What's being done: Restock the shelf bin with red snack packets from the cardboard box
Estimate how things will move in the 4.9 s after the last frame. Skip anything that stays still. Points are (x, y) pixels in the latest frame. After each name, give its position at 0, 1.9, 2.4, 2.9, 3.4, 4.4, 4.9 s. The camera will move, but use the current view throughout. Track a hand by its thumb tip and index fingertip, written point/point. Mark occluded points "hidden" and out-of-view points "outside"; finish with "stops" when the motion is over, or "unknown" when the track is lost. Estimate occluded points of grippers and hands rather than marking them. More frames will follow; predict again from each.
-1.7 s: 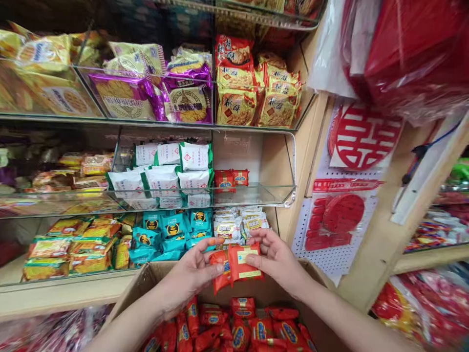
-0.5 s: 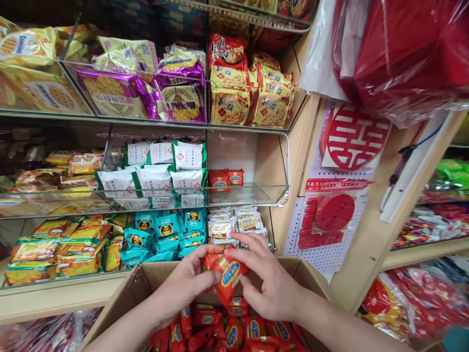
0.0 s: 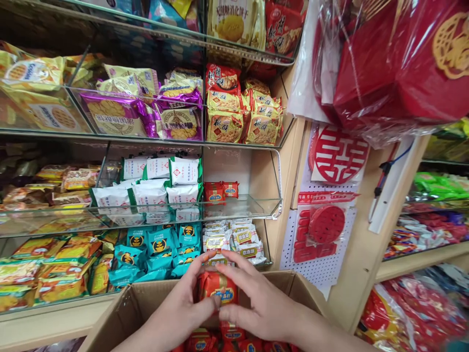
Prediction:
red snack packet: (221, 290) (213, 194) (214, 196) (214, 196) (214, 196) hidden hidden
red snack packet: (204, 284) (221, 294) (220, 292) (223, 277) (230, 184) (216, 203) (216, 203)
left hand: (221, 291)/(216, 252) (223, 289)/(223, 291) (222, 294)/(221, 279) (217, 271)/(219, 259) (213, 271)/(213, 272) outside outside
right hand: (223, 322)/(216, 264) (213, 201)/(216, 193) (211, 178)/(219, 177) (229, 275)/(227, 263) (234, 180)/(235, 176) outside unknown

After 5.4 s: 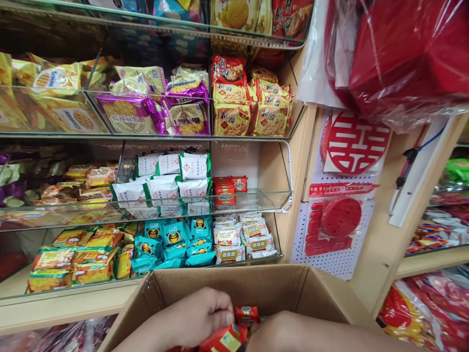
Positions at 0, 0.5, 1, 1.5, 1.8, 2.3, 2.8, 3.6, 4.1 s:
red snack packet: hidden (239, 293) (236, 260) (232, 259) (235, 259) (239, 254) (233, 186) (223, 192) (226, 198)
red snack packet: (224, 339) (205, 276) (214, 315) (215, 315) (213, 322) (217, 314) (225, 322) (223, 320) (220, 275)
left hand: (232, 321)/(232, 338) (211, 244)/(211, 254) (229, 267)/(238, 263) (228, 274)/(227, 249) (232, 291)/(233, 247) (233, 272)/(236, 263) (243, 285)/(242, 274) (244, 287)/(241, 283) (220, 246)/(218, 249)
right hand: outside (245, 278)/(242, 272) (246, 260)/(241, 247) (249, 246)/(243, 245) (247, 252)/(248, 238) (243, 258)/(245, 236) (246, 188)/(234, 188) (223, 193)/(223, 192) (225, 242)/(230, 239)

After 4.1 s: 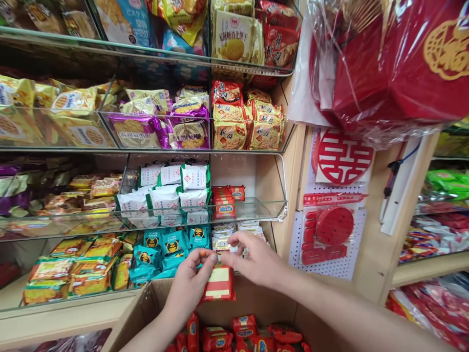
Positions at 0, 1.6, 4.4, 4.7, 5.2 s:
red snack packet: (218, 284) (236, 182) hidden hidden hidden
red snack packet: hidden hidden (242, 345) (215, 269) (214, 265)
red snack packet: hidden hidden hidden (236, 276) (250, 251)
left hand: (218, 255)/(216, 258) (236, 284)/(234, 280) outside/(254, 316) (227, 275)/(225, 261) (219, 266)/(215, 255)
right hand: (223, 250)/(228, 248) (243, 195)/(235, 184) (229, 290)/(228, 303) (234, 282)/(228, 263) (247, 252)/(246, 242)

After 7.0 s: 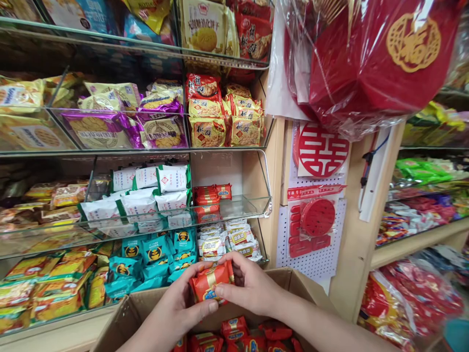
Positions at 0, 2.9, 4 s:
left hand: (216, 297)/(214, 265) outside/(226, 342) (209, 331)/(221, 286)
right hand: (218, 293)/(219, 269) outside (238, 317)/(231, 288)

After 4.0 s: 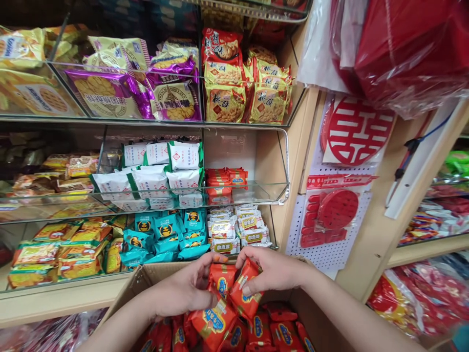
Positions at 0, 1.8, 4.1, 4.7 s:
red snack packet: (247, 287) (236, 255) (230, 259) (223, 260)
red snack packet: (221, 281) hidden (212, 253) (205, 257)
left hand: (217, 307)/(229, 266) outside/(263, 338) (229, 257)/(222, 245) (225, 259)/(218, 241)
right hand: (246, 298)/(239, 270) (241, 247)/(247, 238) (235, 311)/(222, 294) (219, 293)/(219, 233)

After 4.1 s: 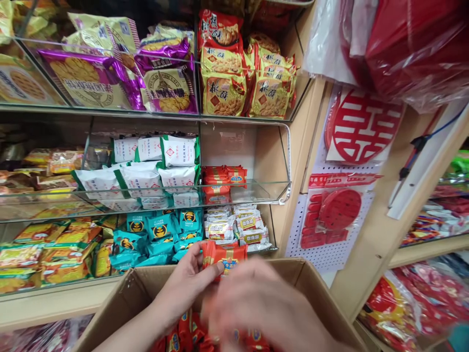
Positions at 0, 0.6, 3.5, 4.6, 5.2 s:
red snack packet: (227, 261) (217, 269) (238, 175) (239, 182) (239, 182)
red snack packet: (208, 256) (200, 262) hidden hidden hidden
right hand: (233, 328)/(218, 307) (215, 303)/(216, 235) (236, 185)/(235, 175) outside (208, 324)/(209, 320)

